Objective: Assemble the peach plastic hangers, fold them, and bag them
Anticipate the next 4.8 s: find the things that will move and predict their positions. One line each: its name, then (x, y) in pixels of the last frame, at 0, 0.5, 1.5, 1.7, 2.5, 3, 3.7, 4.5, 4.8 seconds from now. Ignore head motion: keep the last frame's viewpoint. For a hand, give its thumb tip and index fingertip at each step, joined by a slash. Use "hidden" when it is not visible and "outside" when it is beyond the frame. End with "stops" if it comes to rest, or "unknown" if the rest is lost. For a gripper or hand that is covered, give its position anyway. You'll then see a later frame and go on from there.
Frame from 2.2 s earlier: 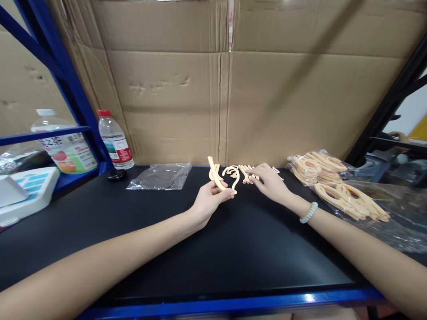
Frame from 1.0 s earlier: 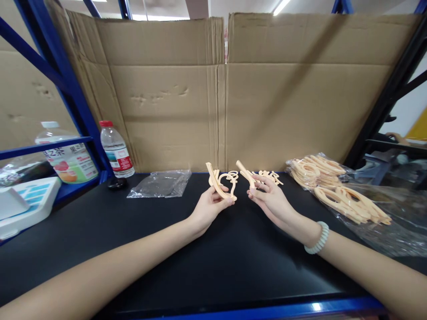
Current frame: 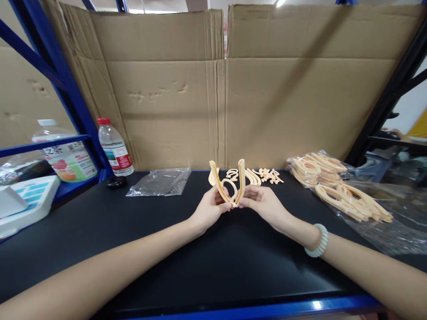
peach hanger arm with hook: (221, 188) (218, 191) (206, 184) (211, 184) (220, 200) stops
curved peach hanger arm: (242, 183) (238, 184) (245, 189) (248, 191) (256, 198) stops
left hand: (236, 207)/(227, 197) (233, 208)/(226, 197) (217, 182)/(214, 183) (212, 180)/(209, 179) (212, 199)/(207, 197) (210, 199)/(206, 197) (203, 198)/(207, 193) (195, 195)/(201, 188) (196, 195)/(202, 188)
right hand: (236, 201)/(235, 197) (234, 204)/(235, 199) (255, 189)/(255, 185) (258, 192)/(259, 189) (266, 196)/(268, 195) (265, 199)/(267, 197) (266, 194)/(267, 195) (276, 190)/(270, 194) (276, 194)/(269, 194)

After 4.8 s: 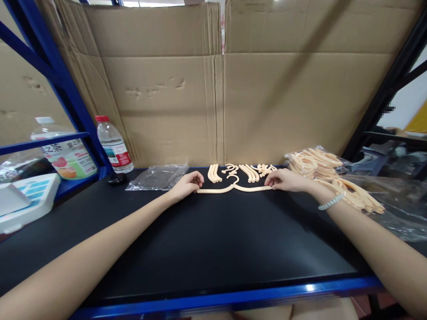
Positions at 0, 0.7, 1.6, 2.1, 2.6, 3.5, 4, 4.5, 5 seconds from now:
peach hanger arm with hook: (218, 190) (227, 187) stops
curved peach hanger arm: (209, 173) (209, 173) (209, 173) (209, 173) (204, 173) (215, 170) (215, 182) (213, 186) (213, 188)
peach hanger hook: (230, 168) (230, 168) (230, 168) (230, 168) (224, 169) (233, 178) (241, 170) (242, 177) (239, 179)
left hand: (195, 190)/(201, 184) (202, 182)/(205, 183) (204, 179)/(212, 175) (204, 179)/(212, 177) (206, 180)/(210, 183) (223, 185)/(220, 182) (230, 195)/(221, 189) (228, 195)/(218, 194) (231, 196)/(219, 196)
right hand: (273, 188)/(267, 188) (274, 185)/(267, 188) (274, 170)/(264, 173) (234, 164)/(231, 166) (223, 169)/(223, 168) (239, 177)/(233, 176) (236, 190)/(243, 181) (236, 192)/(237, 190) (234, 192)/(235, 194)

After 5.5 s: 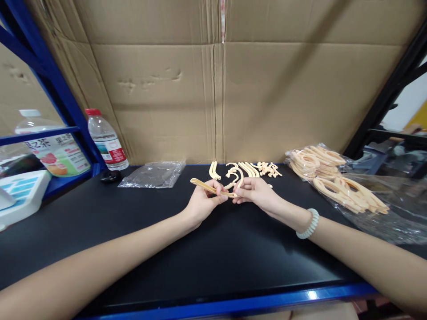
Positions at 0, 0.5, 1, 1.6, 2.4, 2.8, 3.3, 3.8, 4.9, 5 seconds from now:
curved peach hanger arm: (213, 189) (212, 188) (212, 183) (208, 180) (205, 179) (207, 180) (209, 182) (208, 181) (204, 171) (205, 175)
peach hanger hook: (240, 177) (240, 177) (241, 176) (231, 171) (225, 170) (221, 177) (222, 185) (221, 182) (228, 152) (230, 155)
curved peach hanger arm: (246, 169) (246, 169) (246, 169) (246, 169) (243, 158) (234, 165) (240, 171) (238, 174) (250, 172) (252, 176)
left hand: (231, 198)/(219, 196) (233, 196)/(220, 196) (229, 193)/(219, 182) (231, 192)/(221, 185) (229, 189)/(226, 186) (231, 194)/(225, 190) (233, 200)/(227, 195) (233, 200)/(227, 197) (201, 170)/(200, 167) (202, 173)/(200, 171)
right hand: (231, 192)/(237, 193) (230, 191)/(236, 192) (231, 188)/(234, 192) (250, 172)/(247, 172) (256, 156)/(253, 159) (240, 188)/(237, 174) (235, 193)/(232, 181) (230, 197)/(232, 190) (262, 171)/(260, 169) (263, 175)/(262, 172)

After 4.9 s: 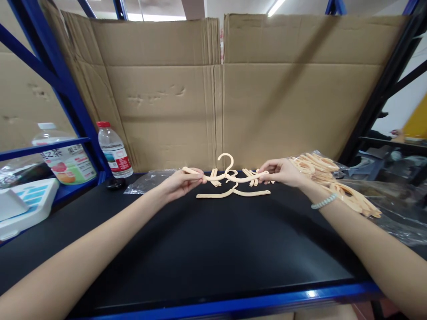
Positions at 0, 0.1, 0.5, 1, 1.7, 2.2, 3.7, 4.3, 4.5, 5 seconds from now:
curved peach hanger arm: (206, 178) (207, 182) (215, 196) (216, 200) (217, 195) stops
peach hanger hook: (228, 160) (230, 163) (231, 181) (232, 184) stops
curved peach hanger arm: (249, 179) (250, 183) (251, 195) (252, 198) (252, 194) stops
left hand: (204, 177)/(202, 175) (204, 180)/(202, 178) (207, 197)/(204, 195) (209, 199)/(206, 199) (208, 199)/(212, 196) (208, 198)/(211, 195) (204, 190)/(207, 190) (209, 198)/(212, 195) stops
right hand: (259, 178)/(258, 175) (261, 182)/(260, 179) (263, 195)/(264, 193) (264, 198)/(266, 196) (263, 198)/(262, 195) (263, 196)/(262, 194) (267, 196)/(267, 194) stops

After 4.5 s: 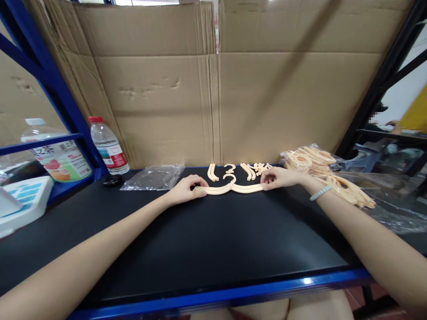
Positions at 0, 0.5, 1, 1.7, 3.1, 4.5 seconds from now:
curved peach hanger arm: (209, 172) (209, 172) (209, 172) (210, 173) (216, 183) (217, 192)
peach hanger hook: (231, 167) (231, 167) (231, 167) (230, 167) (240, 177) (239, 176)
left hand: (206, 192)/(208, 189) (206, 192)/(208, 190) (205, 192)/(207, 187) (210, 170)/(208, 168) (223, 187)/(219, 183) (225, 195)/(220, 194)
right hand: (263, 190)/(263, 188) (264, 190)/(263, 187) (264, 189)/(261, 185) (240, 171)/(229, 168) (243, 174)/(239, 174) (236, 190)/(241, 192)

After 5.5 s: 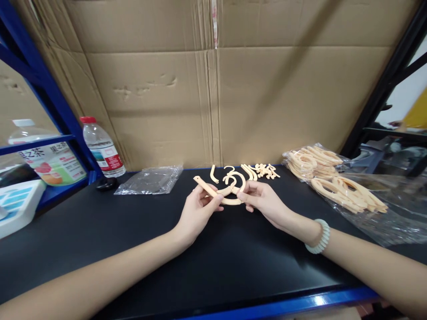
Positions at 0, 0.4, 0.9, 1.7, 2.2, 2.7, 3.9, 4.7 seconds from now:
curved peach hanger arm: (215, 195) (210, 191) (211, 192) (207, 190) (206, 190) (208, 189) (210, 187) (202, 182)
peach hanger hook: (240, 180) (229, 181) (229, 180) (224, 182) (221, 182) (218, 192) (226, 182) (228, 166)
curved peach hanger arm: (248, 172) (248, 172) (248, 171) (244, 169) (244, 167) (240, 176) (236, 181) (247, 186)
left hand: (226, 196)/(217, 192) (235, 204)/(226, 200) (234, 203)/(225, 199) (231, 202)/(221, 197) (230, 202)/(220, 195) (231, 205)/(222, 195) (233, 206)/(226, 198) (207, 182)/(203, 181)
right hand: (236, 194)/(244, 199) (240, 185)/(236, 187) (251, 180)/(245, 181) (258, 165)/(254, 165) (249, 185)/(250, 165) (236, 198)/(233, 192) (232, 205)/(230, 200) (255, 188)/(255, 185)

